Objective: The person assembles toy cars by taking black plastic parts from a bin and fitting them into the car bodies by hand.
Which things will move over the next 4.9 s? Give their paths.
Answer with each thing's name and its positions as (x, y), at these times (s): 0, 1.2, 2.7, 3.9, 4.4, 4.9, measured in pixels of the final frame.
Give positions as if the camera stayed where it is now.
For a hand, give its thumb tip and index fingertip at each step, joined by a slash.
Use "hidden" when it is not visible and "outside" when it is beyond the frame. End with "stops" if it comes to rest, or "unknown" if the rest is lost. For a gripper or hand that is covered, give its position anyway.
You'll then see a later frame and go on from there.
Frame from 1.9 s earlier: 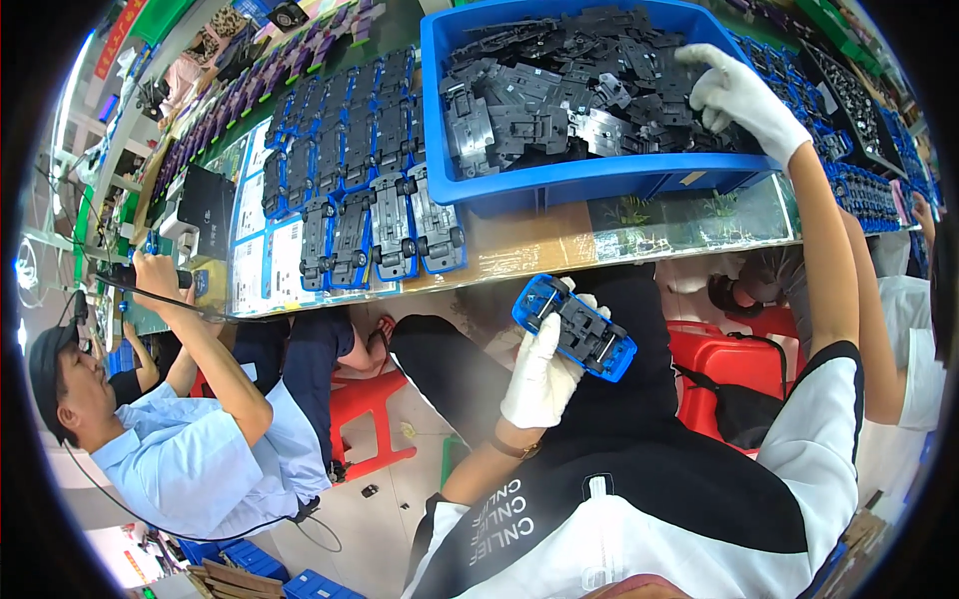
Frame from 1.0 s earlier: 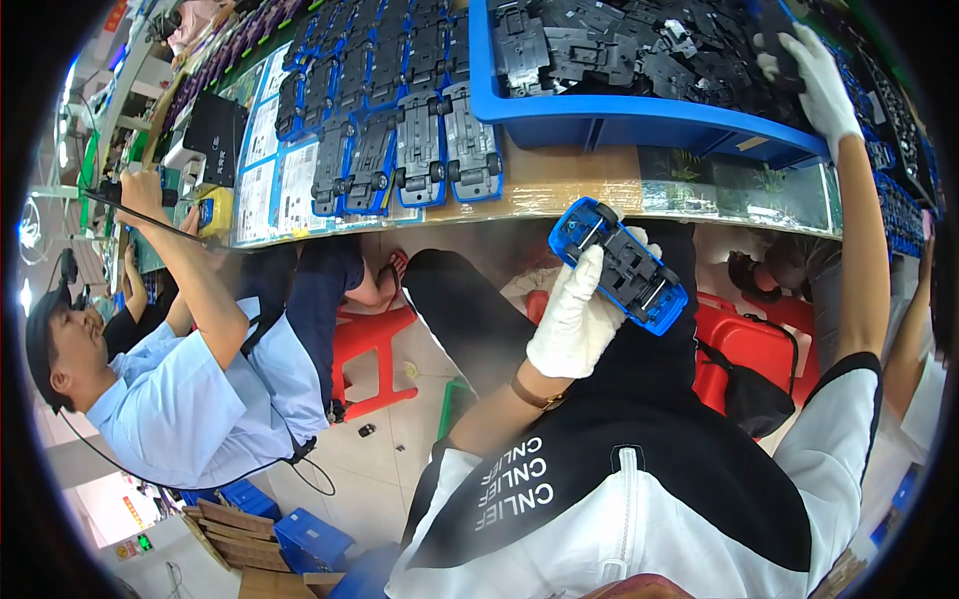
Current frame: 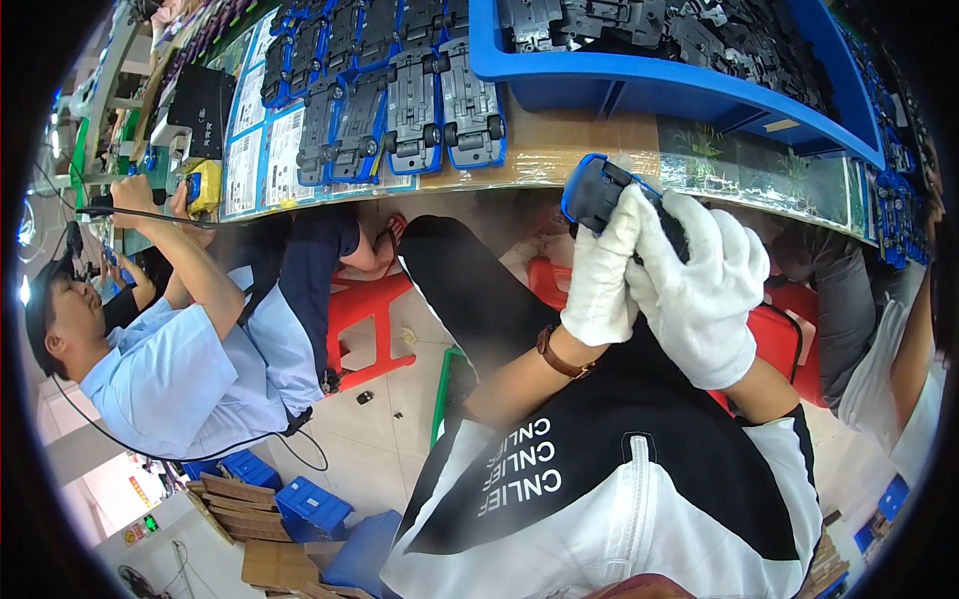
blue toy car body: (617, 213) (588, 224) (376, 224) (283, 140) stops
black plastic chassis plate: (614, 207) (591, 225) (367, 227) (282, 137) stops
blue toy car body: hidden hidden hidden (860, 242) (649, 246) (623, 260)
left hand: (626, 202)/(635, 177) (572, 197)/(571, 179) (331, 236)/(348, 201) (545, 212)/(554, 186) (620, 237)/(630, 186) (576, 238)/(610, 201)
right hand: (647, 264)/(641, 201) (639, 280)/(650, 209) (660, 286)/(655, 240) (851, 290)/(856, 292) (811, 245)/(815, 221) outside

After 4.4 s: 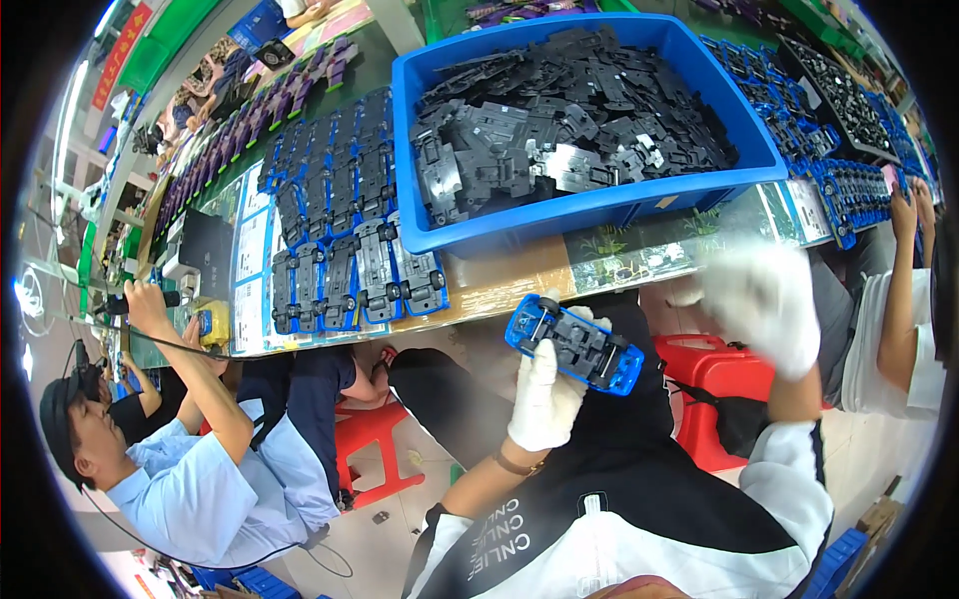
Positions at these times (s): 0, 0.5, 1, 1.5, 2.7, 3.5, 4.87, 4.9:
blue toy car body: (574, 344) (557, 361) (568, 364) (566, 370) (536, 378) (535, 371) (518, 347) (518, 347)
black plastic chassis plate: hidden hidden hidden hidden (665, 126) (704, 145) (519, 343) (519, 344)
left hand: (542, 345)/(555, 298) (512, 352)/(541, 315) (521, 350)/(559, 317) (506, 353)/(555, 323) (456, 378)/(530, 325) (438, 377)/(522, 321) (481, 368)/(531, 313) (487, 366)/(530, 313)
right hand: (704, 299)/(701, 277) (626, 85)/(630, 58) (711, 91)/(665, 65) (622, 100)/(669, 101) (674, 126)/(663, 101) (724, 162)/(707, 127) (550, 363)/(527, 332) (550, 362)/(528, 331)

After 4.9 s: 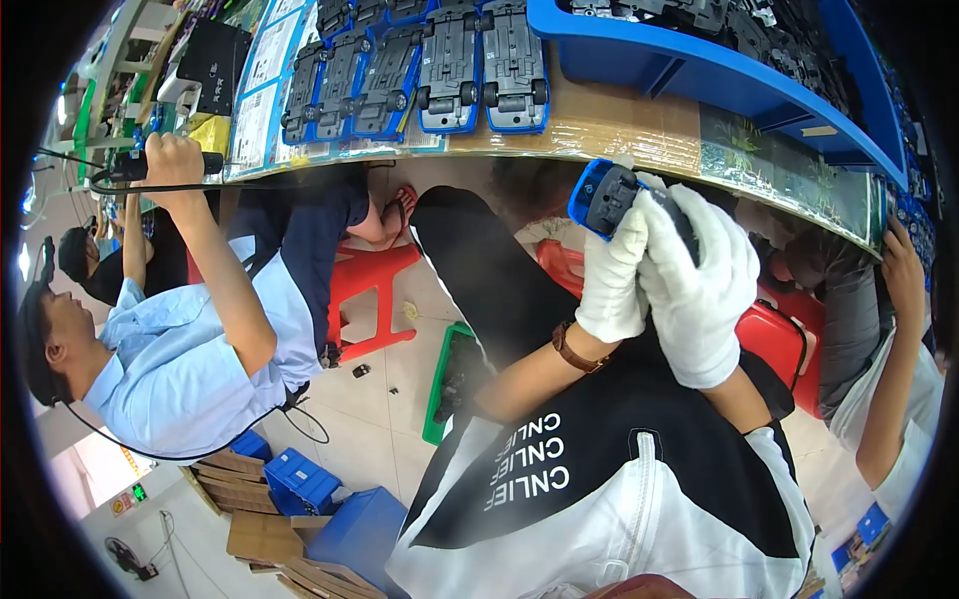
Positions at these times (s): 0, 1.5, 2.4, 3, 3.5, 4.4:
blue toy car body: (629, 214) (632, 217) (629, 236) (619, 232) (243, 130) hidden
black plastic chassis plate: (629, 210) (632, 220) (628, 246) (616, 235) (237, 132) hidden
left hand: (591, 227)/(645, 177) (633, 194)/(615, 143) (648, 239)/(628, 165) (631, 229)/(614, 190) (234, 133)/(236, 120) outside
right hand: (653, 246)/(653, 197) (687, 270)/(691, 200) (707, 270)/(692, 222) (687, 270)/(685, 226) (710, 252)/(703, 233) (850, 261)/(859, 247)

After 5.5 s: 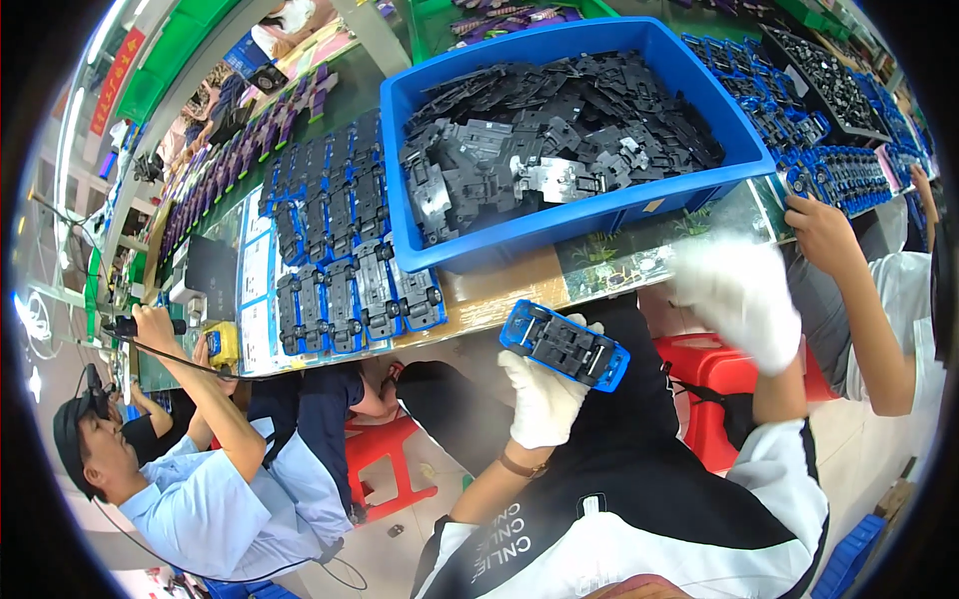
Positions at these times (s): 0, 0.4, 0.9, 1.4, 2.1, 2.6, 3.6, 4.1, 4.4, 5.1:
blue toy car body: (565, 346) (550, 365) (533, 363) (536, 359) (539, 351) (524, 351) (516, 359) (519, 365) stops
black plastic chassis plate: hidden (629, 128) (684, 141) (717, 144) (616, 326) (528, 349) (516, 360) (519, 370) (519, 376) (511, 378)
left hand: (494, 359)/(555, 314) (477, 366)/(540, 329) (459, 372)/(527, 317) (455, 372)/(532, 319) (548, 336)/(540, 321) (476, 386)/(537, 323) (501, 355)/(500, 327) (498, 370)/(501, 329) (506, 378)/(500, 336) (521, 370)/(499, 338)
right hand: (686, 292)/(675, 268) (632, 141)/(629, 123) (709, 149)/(697, 112) (735, 173)/(733, 123) (622, 364)/(620, 303) (562, 385)/(545, 338) (565, 374)/(564, 331) (574, 377)/(562, 339) (580, 376)/(566, 343) (568, 395)/(558, 350)

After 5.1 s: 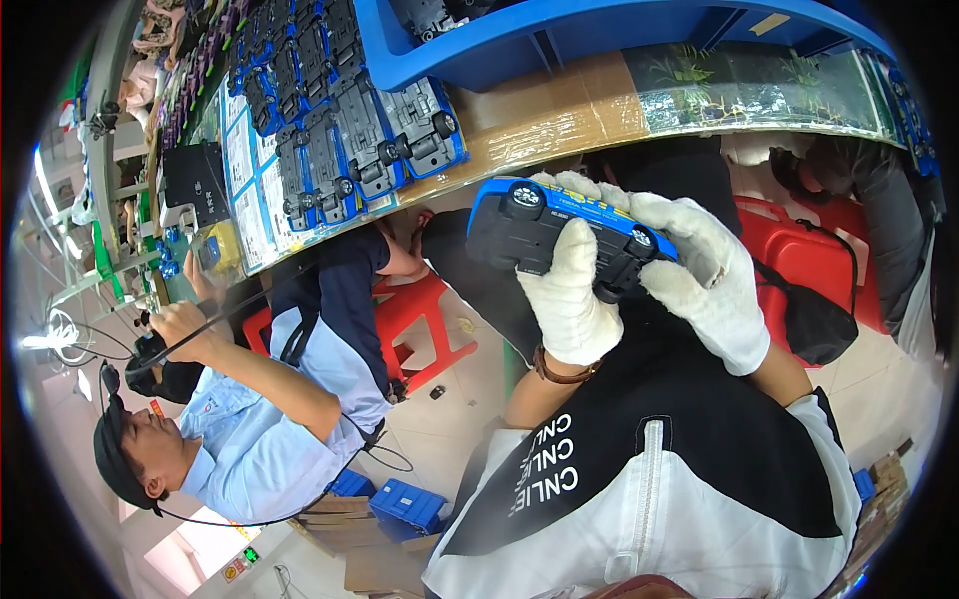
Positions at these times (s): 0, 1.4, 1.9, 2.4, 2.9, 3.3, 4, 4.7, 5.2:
blue toy car body: (571, 232) (595, 310) (542, 348) (517, 273) (541, 222) (547, 209) (558, 186) (551, 254) (539, 290)
black plastic chassis plate: (566, 246) (589, 324) (540, 359) (515, 290) (542, 224) (543, 205) (528, 163) hidden hidden
left hand: (585, 237)/(546, 183) (605, 331)/(563, 253) (567, 373)/(501, 300) (508, 300)/(469, 230) (477, 228)/(527, 171) (453, 231)/(503, 170) (498, 201)/(569, 150) (467, 249)/(532, 211) (459, 294)/(507, 248)
right hand: (651, 277)/(633, 204) (669, 350)/(662, 277) (631, 366)/(616, 300) (598, 319)/(589, 232) (591, 268)/(584, 175) (585, 249)/(581, 158) (569, 208)/(550, 119) unknown

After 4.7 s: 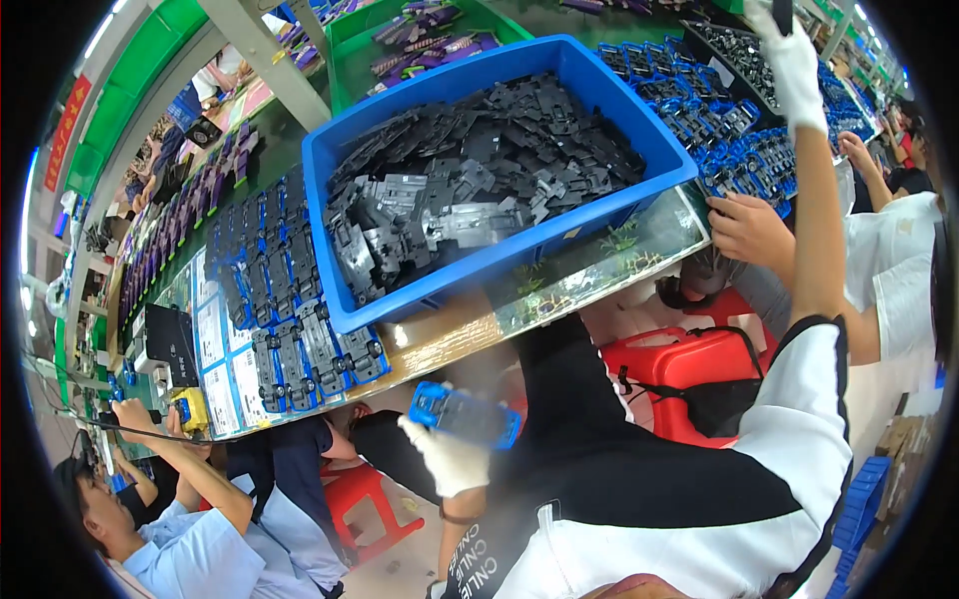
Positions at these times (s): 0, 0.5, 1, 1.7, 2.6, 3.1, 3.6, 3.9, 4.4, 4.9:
blue toy car body: (465, 416) (458, 444) (485, 392) (488, 402) (470, 410) (461, 449) (441, 558) (440, 563) (425, 434) (757, 148)
black plastic chassis plate: (782, 15) hidden hidden (509, 422) (494, 419) (473, 382) (475, 389) (457, 414) (654, 295) (792, 176)
left hand: (402, 413)/(449, 386) (397, 446)/(433, 413) (413, 382)/(472, 348) (444, 398)/(471, 366) (422, 397)/(451, 372) (415, 426)/(468, 406) (408, 562)/(424, 546) (411, 575)/(422, 554) (375, 453)/(394, 403) (444, 403)/(466, 386)
right hand: (775, 150)/(774, 128) (814, 87)/(823, 120) (659, 327)/(646, 296) (525, 422)/(472, 383) (511, 426)/(469, 391) (484, 402)/(459, 370) (474, 403)/(444, 384) (451, 439)/(433, 401) (463, 461)/(446, 407) (778, 181)/(779, 184)

